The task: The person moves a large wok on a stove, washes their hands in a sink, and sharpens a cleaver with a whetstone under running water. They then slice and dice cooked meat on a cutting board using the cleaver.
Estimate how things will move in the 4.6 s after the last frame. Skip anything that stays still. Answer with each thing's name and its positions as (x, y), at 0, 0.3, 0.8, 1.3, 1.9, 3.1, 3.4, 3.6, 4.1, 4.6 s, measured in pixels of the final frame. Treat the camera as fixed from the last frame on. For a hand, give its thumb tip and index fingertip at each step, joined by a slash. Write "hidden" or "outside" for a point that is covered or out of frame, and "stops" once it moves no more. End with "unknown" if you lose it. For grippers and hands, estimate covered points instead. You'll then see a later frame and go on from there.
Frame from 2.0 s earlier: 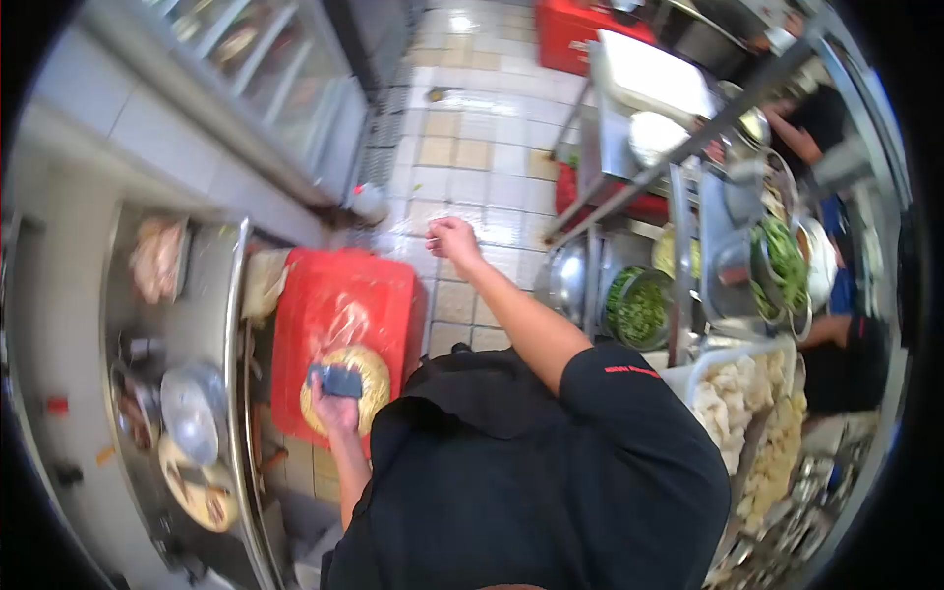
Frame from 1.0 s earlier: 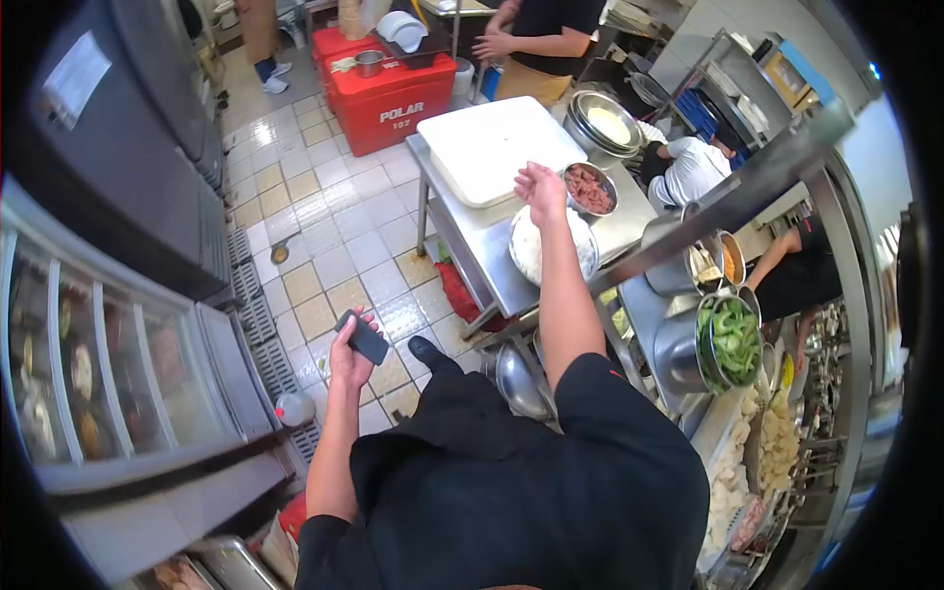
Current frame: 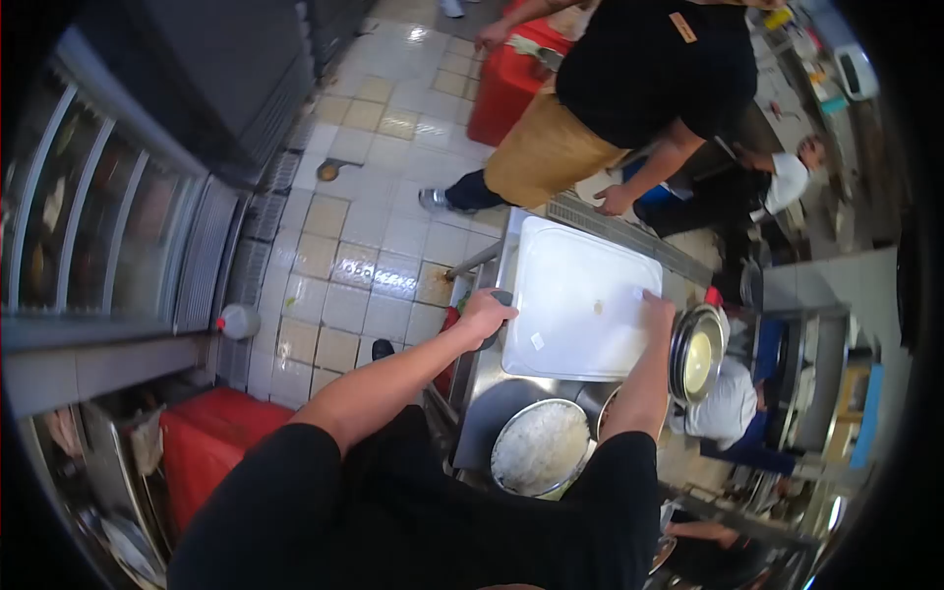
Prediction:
dark gray whetstone: (499, 301) (482, 299) (376, 340) (232, 433) (271, 520) hidden hidden outside outside outside
white rectangular plastic container with lid: (581, 301) (560, 298) (475, 277) (272, 343) (221, 452) (209, 479) (200, 493) stops
left hand: (518, 312)/(511, 314) (489, 316)/(478, 293) (390, 338)/(381, 316) (238, 432)/(230, 417) (263, 513)/(261, 510) (344, 560)/(349, 561) (326, 581)/(330, 580) outside outside outside
right hand: (644, 296)/(653, 296) (632, 275)/(627, 276) (560, 226)/(566, 225) (292, 253)/(309, 245) (172, 411)/(170, 405) (170, 463)/(168, 458) (183, 503)/(180, 499) (209, 558)/(207, 553) outside outside/(187, 589)

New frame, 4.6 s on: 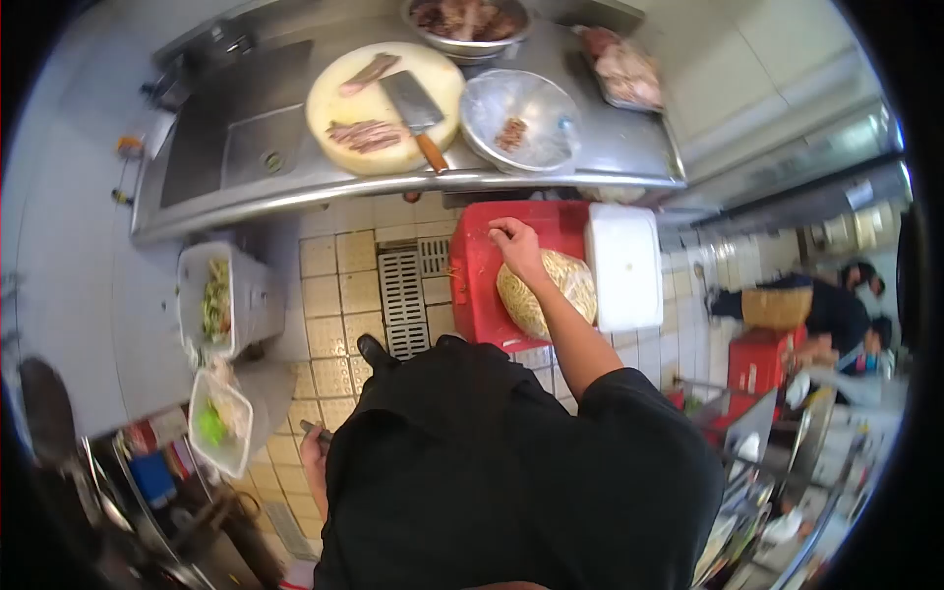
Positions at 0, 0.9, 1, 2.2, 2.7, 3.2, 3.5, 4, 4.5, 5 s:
dark gray whetstone: (316, 434) hidden hidden (259, 201) (250, 130) (235, 107) (258, 84) (257, 99) stops
left hand: (317, 424)/(320, 428) (271, 346)/(268, 348) (265, 351)/(261, 351) (271, 188)/(250, 190) (242, 118)/(250, 116) (234, 98)/(238, 94) (256, 79)/(265, 79) (237, 52)/(240, 52) (237, 51)/(245, 57) (249, 82)/(259, 81)
right hand: (492, 232)/(491, 226) (628, 126)/(624, 129) (625, 114)/(622, 118) (602, 123)/(603, 131) (415, 151)/(430, 133) (377, 97)/(394, 89) (243, 99)/(270, 72) (263, 90)/(256, 100) (251, 92)/(259, 95) (291, 74)/(306, 65)

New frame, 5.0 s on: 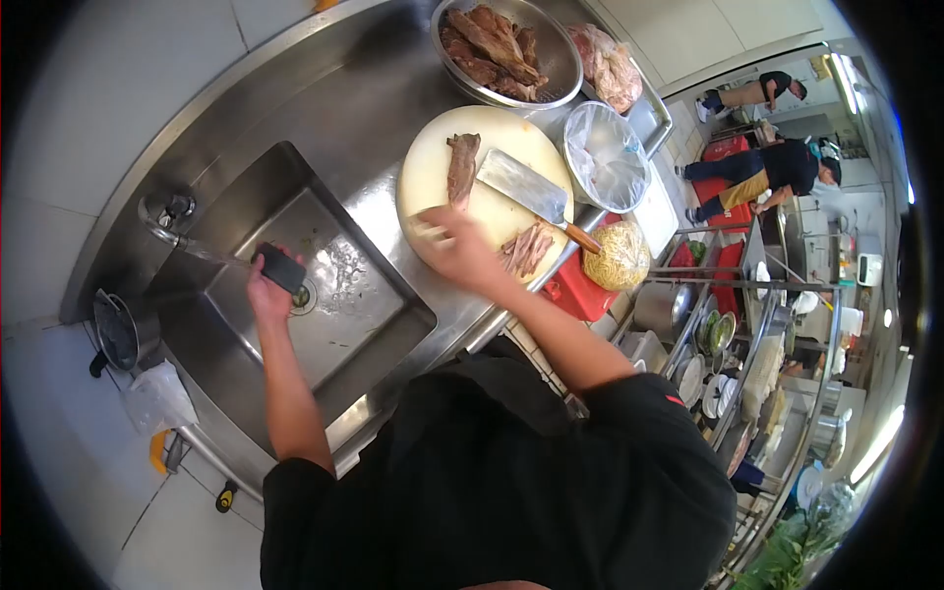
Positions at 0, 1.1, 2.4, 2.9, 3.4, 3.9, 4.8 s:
dark gray whetstone: (280, 268) (280, 383) (260, 244) (330, 303) (319, 330) (346, 317) (351, 317)
cleaver with wooden handle: (528, 190) (300, 254) (330, 226) (311, 225) (344, 289) (338, 235) (344, 233)
left hand: (253, 255)/(265, 243) (260, 375)/(265, 355) (227, 243)/(244, 219) (263, 309)/(313, 257) (255, 327)/(311, 258) (271, 320)/(334, 261) (276, 323)/(344, 266)
right hand: (417, 241)/(421, 215) (359, 297)/(360, 271) (366, 272)/(373, 276) (335, 291)/(364, 279) (367, 336)/(382, 314) (359, 291)/(379, 283) (363, 291)/(388, 285)

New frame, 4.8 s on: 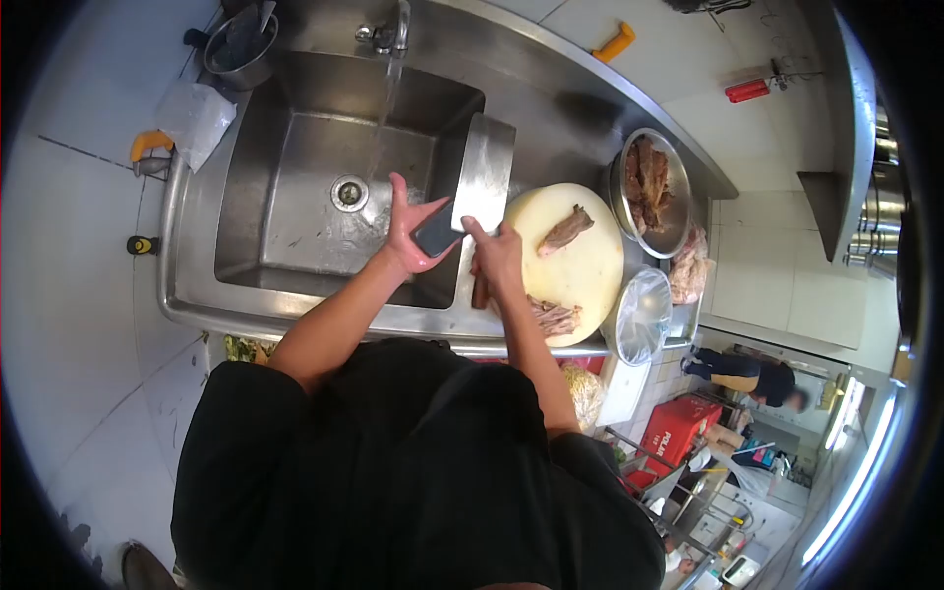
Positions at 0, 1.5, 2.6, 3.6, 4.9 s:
cleaver with wooden handle: (482, 181) (462, 217) (492, 184) (487, 203) (459, 239)
right hand: (467, 224)/(478, 241) (452, 260)/(465, 268) (475, 225)/(484, 242) (473, 243)/(482, 253) (453, 280)/(459, 286)

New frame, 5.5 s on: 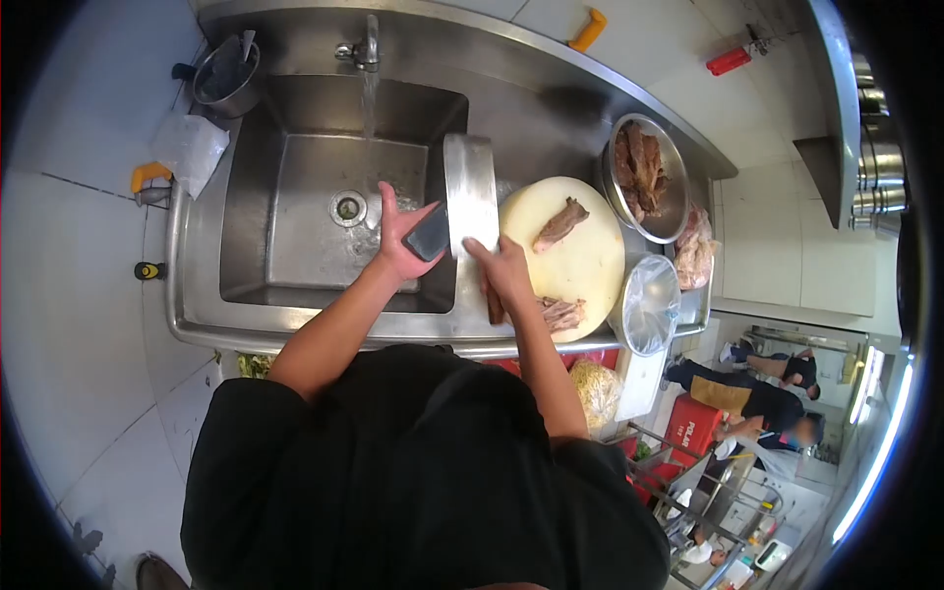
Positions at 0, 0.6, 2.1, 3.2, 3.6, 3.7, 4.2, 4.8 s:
dark gray whetstone: (429, 235) (416, 227) (406, 228) (410, 204) (399, 221) (424, 226) (406, 199) (409, 197)
cleaver with wooden handle: (470, 202) (461, 248) (449, 258) (443, 268) (442, 258) (467, 214) (443, 269) (450, 257)
left hand: (377, 179)/(460, 196) (364, 180)/(447, 186) (353, 178)/(438, 183) (349, 166)/(439, 174) (349, 172)/(439, 176) (367, 175)/(453, 187) (346, 165)/(431, 166) (344, 162)/(435, 161)
right hand: (468, 239)/(478, 252) (470, 285)/(484, 303) (457, 295)/(470, 310) (454, 310)/(464, 325) (455, 295)/(466, 307) (468, 247)/(476, 269) (452, 307)/(460, 322) (460, 298)/(475, 315)

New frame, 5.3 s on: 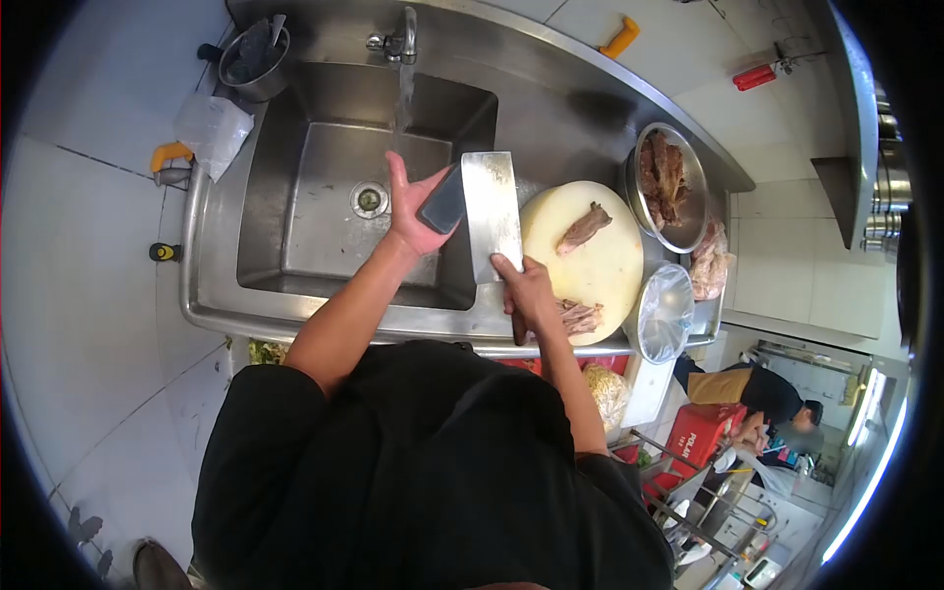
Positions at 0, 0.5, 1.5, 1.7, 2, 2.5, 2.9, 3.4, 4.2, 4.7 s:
dark gray whetstone: (444, 202) (437, 185) (437, 202) (452, 218) (441, 187) (446, 218) (448, 215) (463, 220) (459, 229) (412, 252)
cleaver with wooden handle: (493, 221) (472, 248) (477, 235) (487, 202) (471, 256) (484, 217) (485, 206) (504, 163) (515, 141) (432, 230)
left hand: (381, 154)/(472, 163) (368, 147)/(461, 151) (385, 143)/(478, 152) (406, 157)/(493, 176) (379, 148)/(466, 157) (400, 155)/(486, 174) (402, 153)/(491, 172) (414, 153)/(505, 174) (398, 174)/(487, 196) (366, 188)/(446, 193)
right hand: (494, 261)/(503, 282) (482, 288)/(492, 304) (482, 275)/(491, 292) (491, 246)/(500, 266) (476, 291)/(483, 305) (489, 260)/(499, 276) (487, 249)/(494, 266) (500, 204)/(504, 230) (509, 178)/(514, 196) (475, 288)/(483, 229)

